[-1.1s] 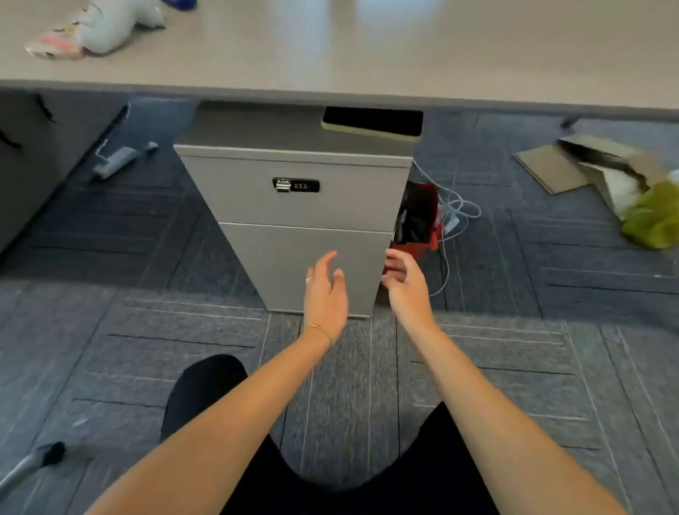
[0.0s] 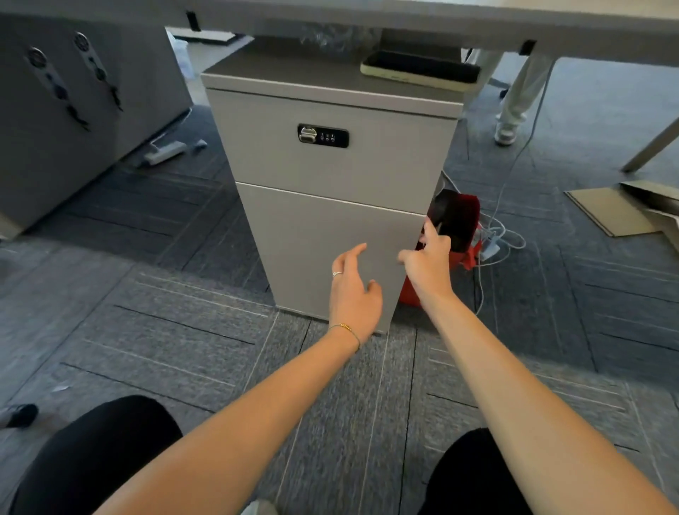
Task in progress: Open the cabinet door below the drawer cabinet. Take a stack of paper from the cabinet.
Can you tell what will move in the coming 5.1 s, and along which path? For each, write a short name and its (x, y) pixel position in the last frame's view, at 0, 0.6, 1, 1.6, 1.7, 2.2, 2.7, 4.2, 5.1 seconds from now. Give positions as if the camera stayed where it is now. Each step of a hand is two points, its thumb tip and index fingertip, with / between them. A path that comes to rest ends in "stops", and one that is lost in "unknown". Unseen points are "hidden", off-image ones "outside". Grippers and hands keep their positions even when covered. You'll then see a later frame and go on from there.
grey cabinet door: (331, 260) (309, 270) (264, 279) (209, 304) (206, 310) (192, 296) stops
stack of white paper: hidden hidden (335, 258) (335, 258) (335, 258) (335, 258) (335, 258) (346, 297) (328, 328)
left hand: (371, 281)/(364, 245) (393, 331)/(336, 283) (302, 344)/(270, 306) (162, 354)/(148, 339) (151, 353)/(134, 332) (217, 401)/(170, 390) (309, 333)/(314, 309) (316, 329)/(316, 310) (291, 333)/(299, 325)
right hand: (402, 257)/(424, 217) (373, 281)/(392, 299) (262, 324)/(300, 345) (144, 326)/(167, 323) (154, 331)/(156, 322) (238, 349)/(215, 334) (332, 323)/(320, 307) (357, 330)/(358, 328) (347, 361)/(344, 357)

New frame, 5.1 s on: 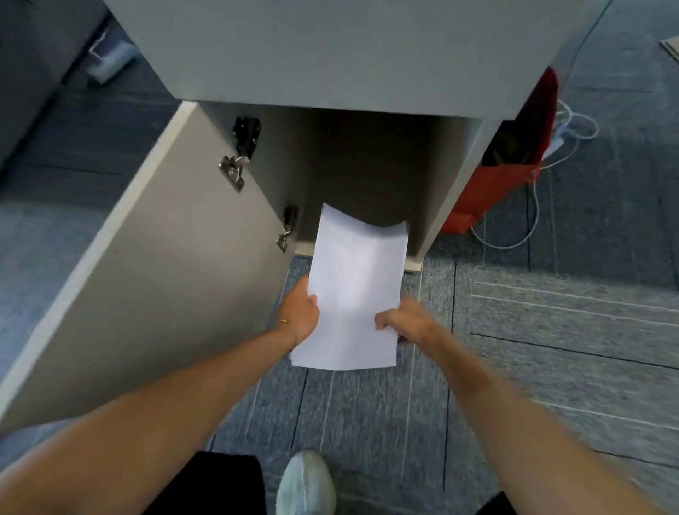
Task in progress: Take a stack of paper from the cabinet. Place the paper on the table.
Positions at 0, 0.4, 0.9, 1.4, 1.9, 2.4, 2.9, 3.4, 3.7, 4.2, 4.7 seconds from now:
stack of white paper: (353, 292) (337, 329) hidden hidden hidden hidden hidden hidden hidden outside hidden
left hand: (309, 297)/(317, 284) (255, 340)/(263, 305) unknown
right hand: (381, 327)/(377, 321) (391, 371)/(391, 392) unknown

